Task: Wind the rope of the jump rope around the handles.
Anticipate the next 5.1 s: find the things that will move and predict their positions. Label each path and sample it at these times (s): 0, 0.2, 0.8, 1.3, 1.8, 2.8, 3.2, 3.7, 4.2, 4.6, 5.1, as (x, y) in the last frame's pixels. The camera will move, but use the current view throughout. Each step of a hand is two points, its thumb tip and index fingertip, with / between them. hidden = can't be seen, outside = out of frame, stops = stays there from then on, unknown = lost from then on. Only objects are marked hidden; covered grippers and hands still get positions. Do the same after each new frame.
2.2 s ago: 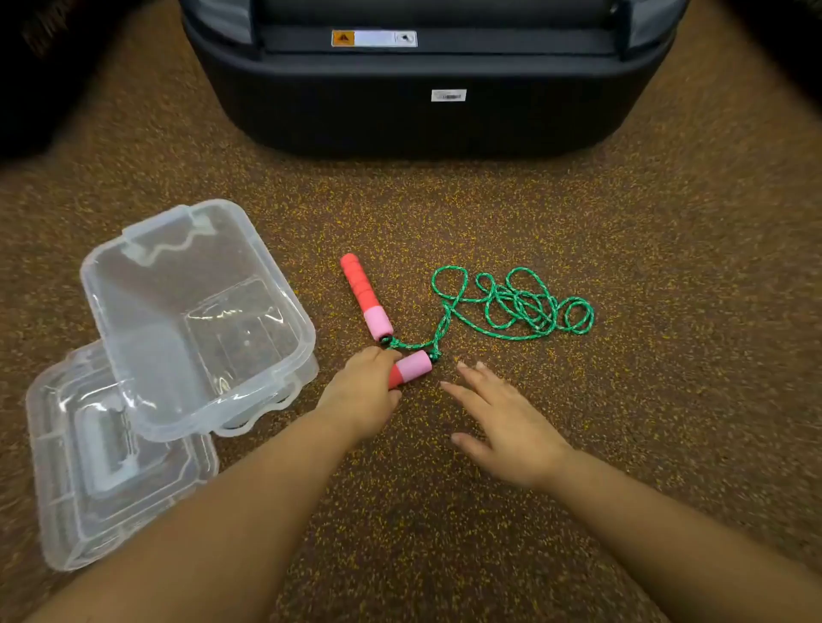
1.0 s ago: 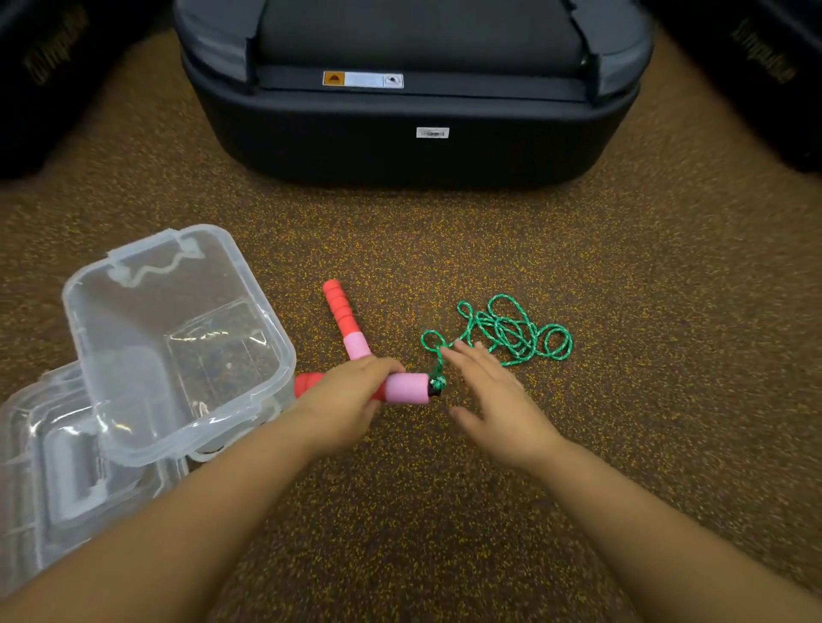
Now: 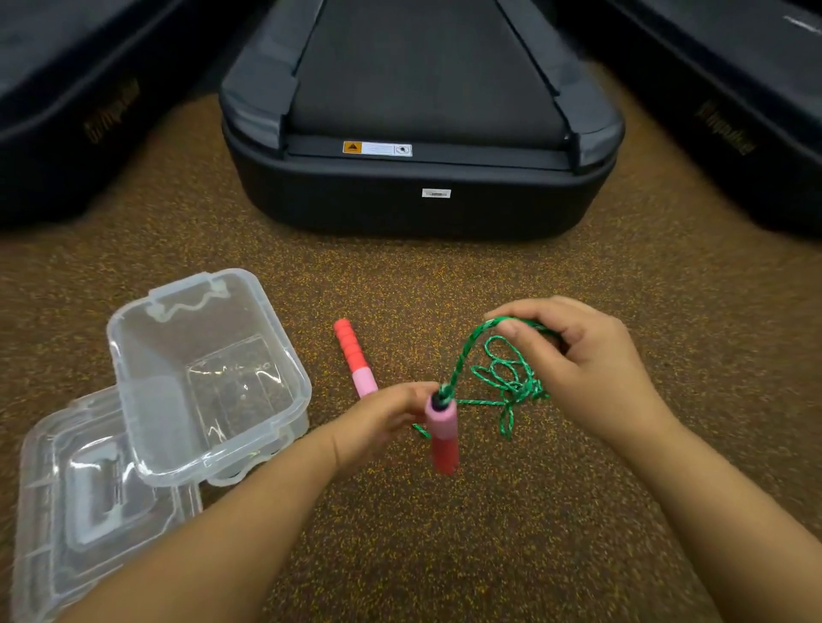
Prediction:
green jump rope with red and pink handles: (456, 385) (466, 386) (451, 386) (445, 389) (424, 380) (392, 412) (398, 408) (392, 382) (417, 390) (424, 388) (409, 370)
left hand: (442, 395)/(449, 395) (391, 304)/(477, 356) (432, 281)/(515, 393) (473, 299)/(515, 345) (411, 290)/(471, 315) (403, 326)/(451, 430) (416, 320)/(454, 341) (335, 282)/(413, 317) (406, 294)/(446, 420) (446, 322)/(472, 349) (337, 270)/(412, 300)
right hand: (500, 325)/(485, 317) (470, 339)/(448, 326) (471, 309)/(469, 296) (476, 360)/(460, 358) (437, 399)/(438, 417) (427, 350)/(429, 359) (430, 379)/(424, 405) (404, 414)/(401, 439) (456, 326)/(461, 351) (461, 342)/(455, 373) (422, 391)/(429, 416)

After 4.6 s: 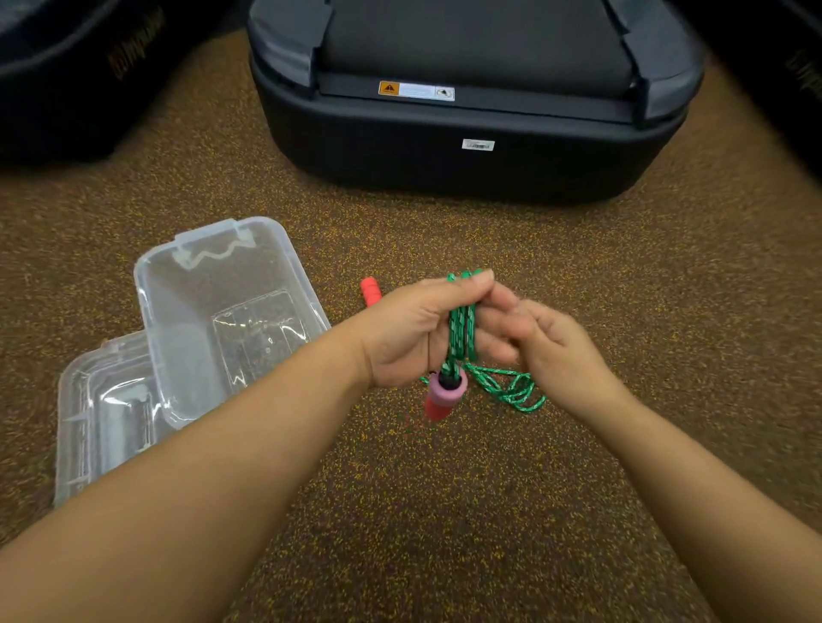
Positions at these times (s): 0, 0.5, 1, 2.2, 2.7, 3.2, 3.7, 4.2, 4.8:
green jump rope with red and pink handles: (459, 353) (443, 334) (440, 344) (431, 323) (437, 342) (435, 345) (427, 319) (434, 340) (444, 342)
left hand: (493, 282)/(521, 314) (372, 218)/(449, 259) (417, 238)/(479, 307) (384, 212)/(433, 249) (432, 243)/(475, 363) (441, 230)/(448, 271) (385, 216)/(445, 256) (454, 247)/(466, 373) (455, 283)/(427, 324)
right hand: (503, 306)/(493, 340) (459, 357)/(463, 383) (478, 295)/(469, 328) (449, 343)/(447, 386) (486, 272)/(483, 317) (481, 307)/(480, 345) (439, 347)/(443, 388) (471, 312)/(495, 369) (511, 320)/(490, 321)

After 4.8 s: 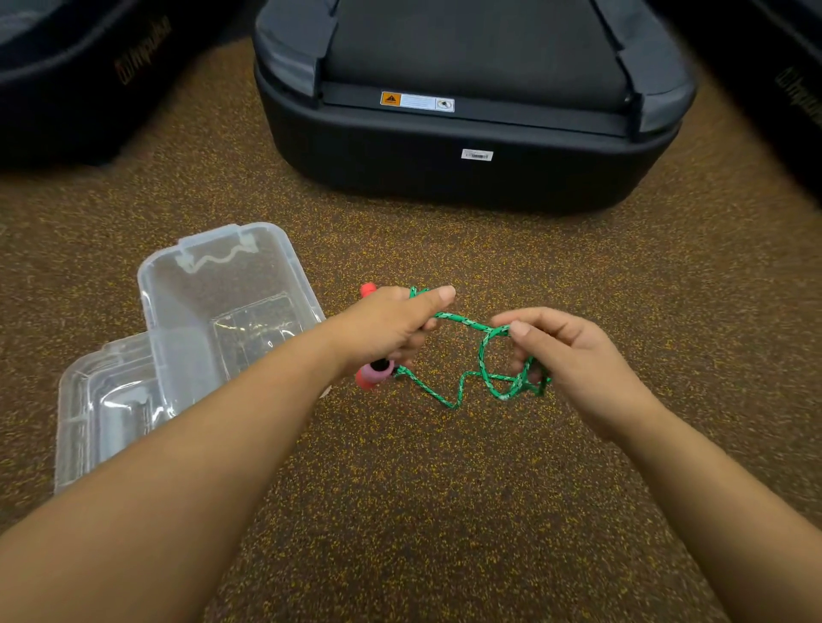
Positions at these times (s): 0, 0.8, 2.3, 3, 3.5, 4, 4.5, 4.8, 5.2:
green jump rope with red and pink handles: (443, 347) (454, 346) (426, 332) (428, 344) (422, 330) (433, 340) (427, 344) (417, 321) (416, 318)
left hand: (454, 289)/(426, 329) (461, 294)/(432, 332) (400, 222)/(462, 288) (443, 246)/(452, 283) (403, 224)/(476, 315) (446, 247)/(454, 381) (453, 246)/(453, 300) (429, 234)/(474, 260) (378, 218)/(456, 277)
right hand: (509, 326)/(488, 327) (538, 326)/(524, 302) (441, 333)/(440, 365) (470, 334)/(466, 367) (426, 357)/(426, 383) (493, 275)/(487, 314) (483, 319)/(478, 358) (455, 351)/(455, 386) (440, 350)/(435, 380)

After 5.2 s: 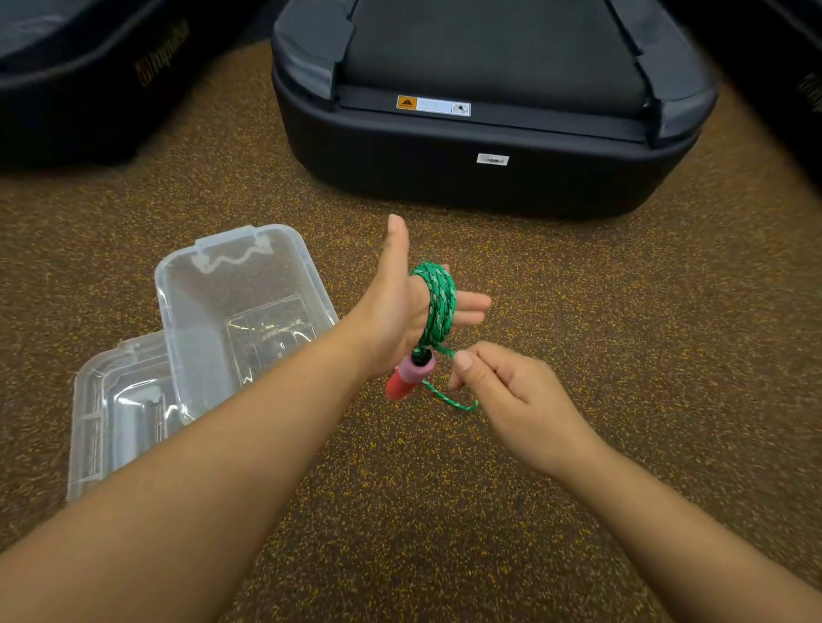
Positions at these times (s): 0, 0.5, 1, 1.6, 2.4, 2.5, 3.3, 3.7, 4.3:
green jump rope with red and pink handles: (434, 324) (434, 354) (440, 329) (440, 340) (435, 336) (432, 323) (438, 329) (440, 357) (447, 332)
left hand: (398, 222)/(474, 282) (499, 312)/(505, 366) (462, 255)/(498, 277) (432, 233)/(487, 311) (444, 252)/(495, 278) (418, 235)/(484, 271) (422, 229)/(469, 297) (492, 302)/(487, 363) (458, 233)/(498, 248)
right hand: (460, 357)/(453, 388) (520, 297)/(516, 320) (493, 351)/(490, 381) (484, 334)/(472, 356) (492, 343)/(480, 372) (487, 350)/(475, 379) (453, 371)/(455, 387) (514, 297)/(504, 320) (483, 328)/(470, 360)

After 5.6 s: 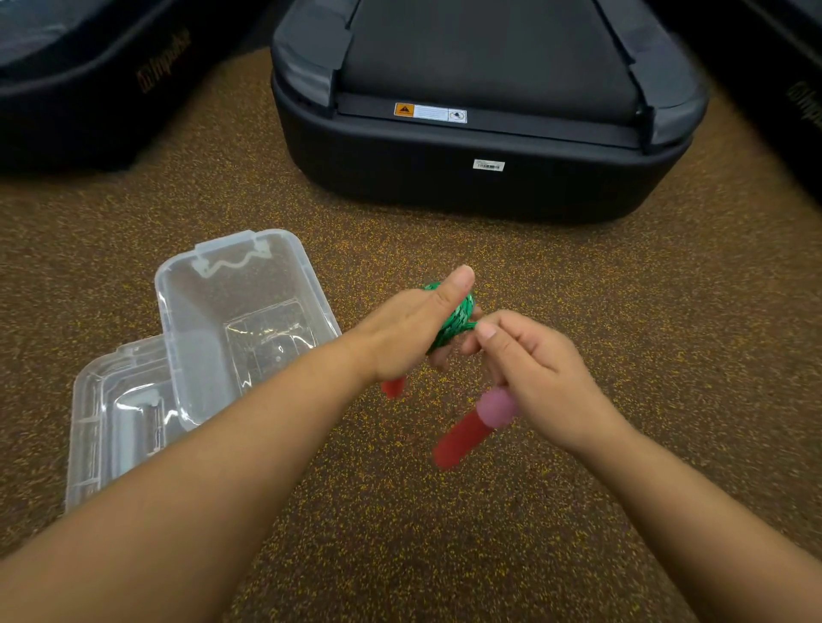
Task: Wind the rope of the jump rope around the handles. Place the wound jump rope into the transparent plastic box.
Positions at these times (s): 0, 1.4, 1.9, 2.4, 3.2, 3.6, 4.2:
green jump rope with red and pink handles: (456, 337) (487, 361) (537, 341) (511, 342) (471, 325) (329, 285) (244, 232)
left hand: (470, 261)/(476, 345) (500, 413)/(514, 388) (521, 370)/(516, 364) (501, 334)/(515, 318) (458, 293)/(470, 275) (322, 239)/(338, 218) (213, 177)/(214, 160)
right hand: (482, 325)/(463, 353) (500, 381)/(484, 371) (528, 366)/(503, 310) (522, 347)/(517, 321) (494, 266)/(474, 243) (354, 222)/(333, 210) (235, 334)/(251, 293)

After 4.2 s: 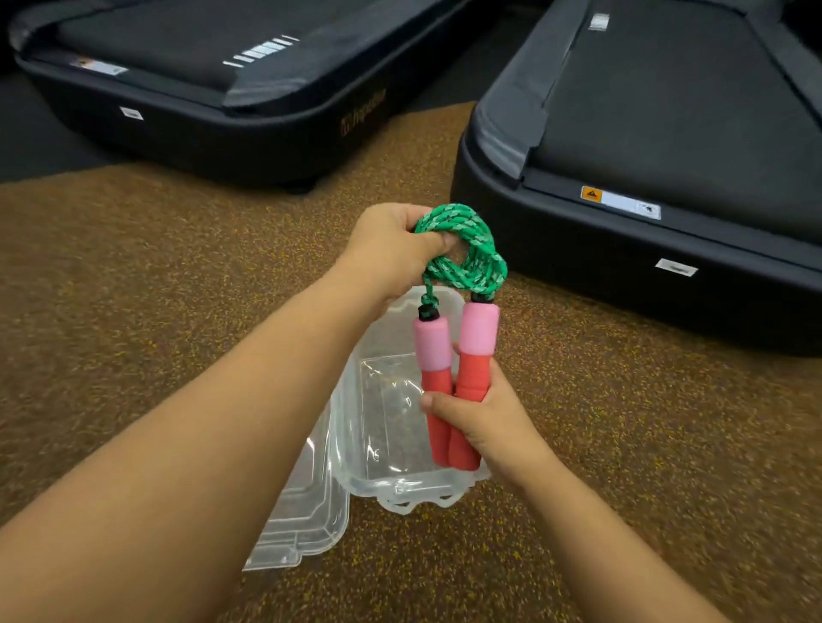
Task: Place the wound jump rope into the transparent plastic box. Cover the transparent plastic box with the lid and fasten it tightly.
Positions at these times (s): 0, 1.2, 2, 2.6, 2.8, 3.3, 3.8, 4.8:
green jump rope with red and pink handles: (459, 302) (412, 386) (406, 380) (402, 389) (404, 396) (413, 395) stops
left hand: (451, 246)/(463, 233) (397, 326)/(377, 334) (395, 364)/(388, 361) (395, 352)/(390, 352) (402, 338)/(414, 325) (254, 370)/(258, 338) (267, 481)/(268, 430) (273, 590)/(284, 471)
right hand: (420, 402)/(441, 361) (397, 402)/(427, 394) (389, 403)/(414, 361) (395, 412)/(407, 368) (398, 395)/(406, 388) (282, 425)/(271, 367) (306, 554)/(272, 501) (329, 565)/(322, 547)

